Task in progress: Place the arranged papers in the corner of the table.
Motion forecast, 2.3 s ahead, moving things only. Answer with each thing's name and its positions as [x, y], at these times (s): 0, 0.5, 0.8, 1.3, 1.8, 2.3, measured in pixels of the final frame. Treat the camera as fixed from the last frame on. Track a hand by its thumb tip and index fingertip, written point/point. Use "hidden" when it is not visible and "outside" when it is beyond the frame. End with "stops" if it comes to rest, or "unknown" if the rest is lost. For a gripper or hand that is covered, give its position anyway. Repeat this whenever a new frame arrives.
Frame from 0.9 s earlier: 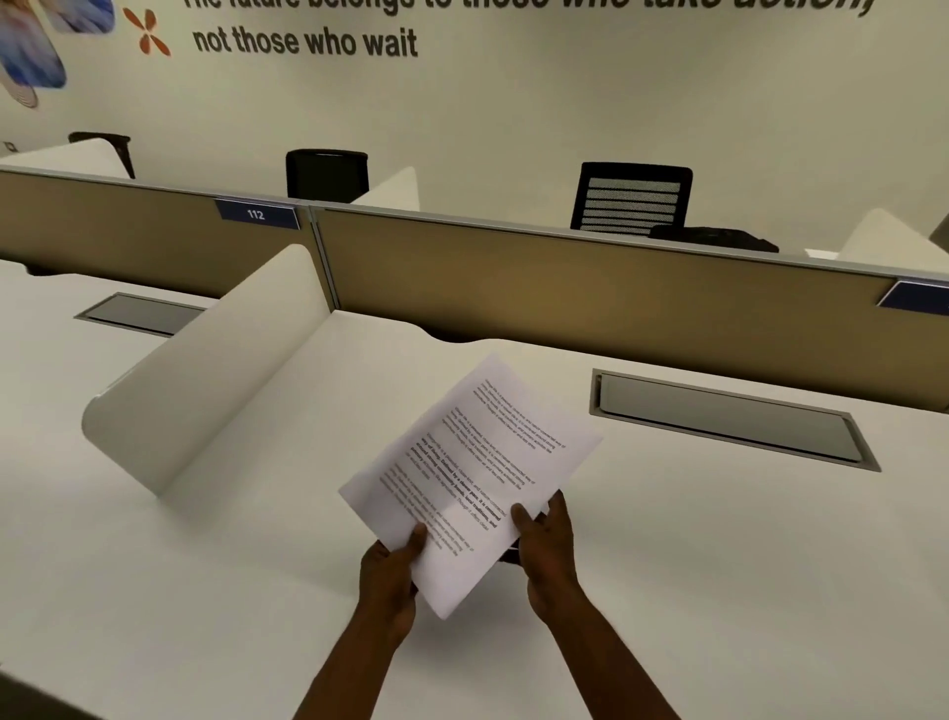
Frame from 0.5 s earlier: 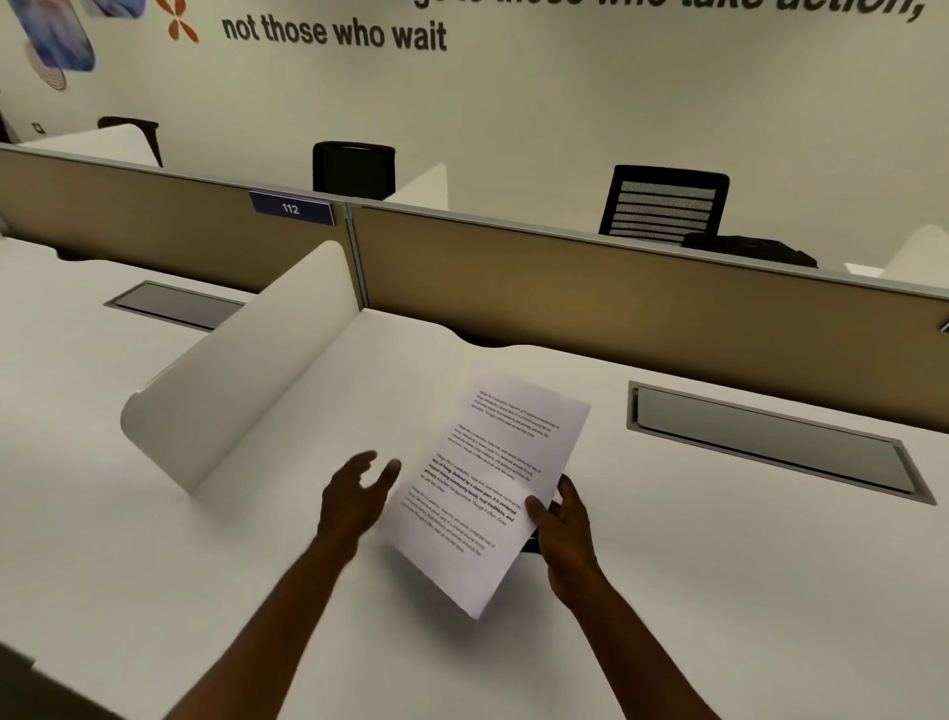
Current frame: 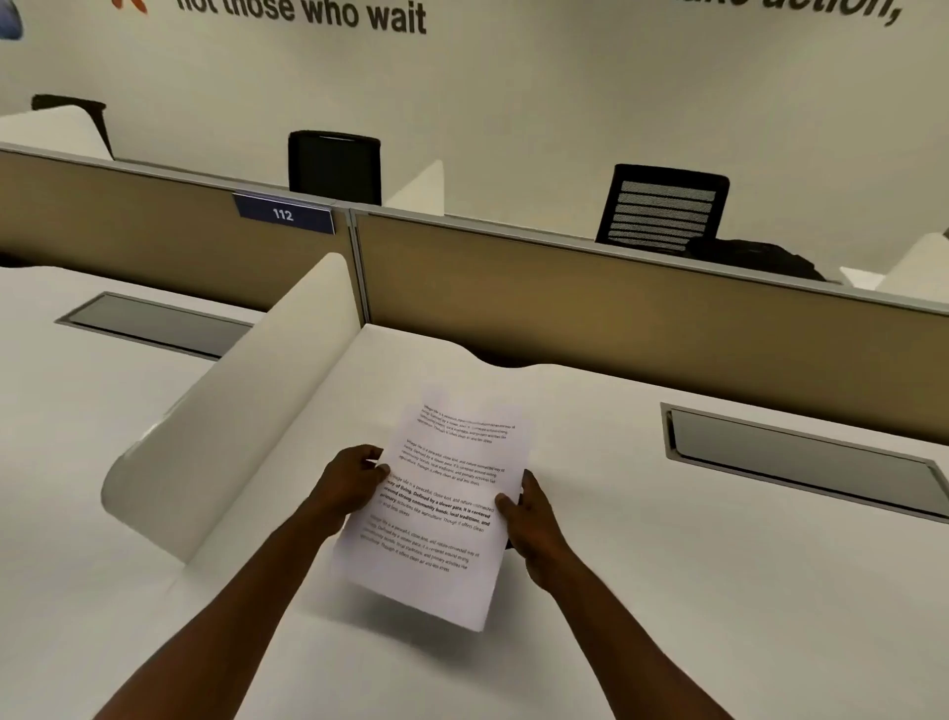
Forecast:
stack of printed white papers: [439, 502] [389, 416] [377, 392] stops
left hand: [388, 465]/[387, 457] [338, 397]/[341, 393] [333, 375]/[332, 371] [342, 381]/[328, 374] [365, 377]/[333, 353] [368, 367]/[348, 341]
right hand: [500, 497]/[502, 466] [437, 419]/[447, 406] [415, 398]/[423, 389] [409, 395]/[410, 397] [396, 393]/[408, 396] [410, 388]/[434, 381]

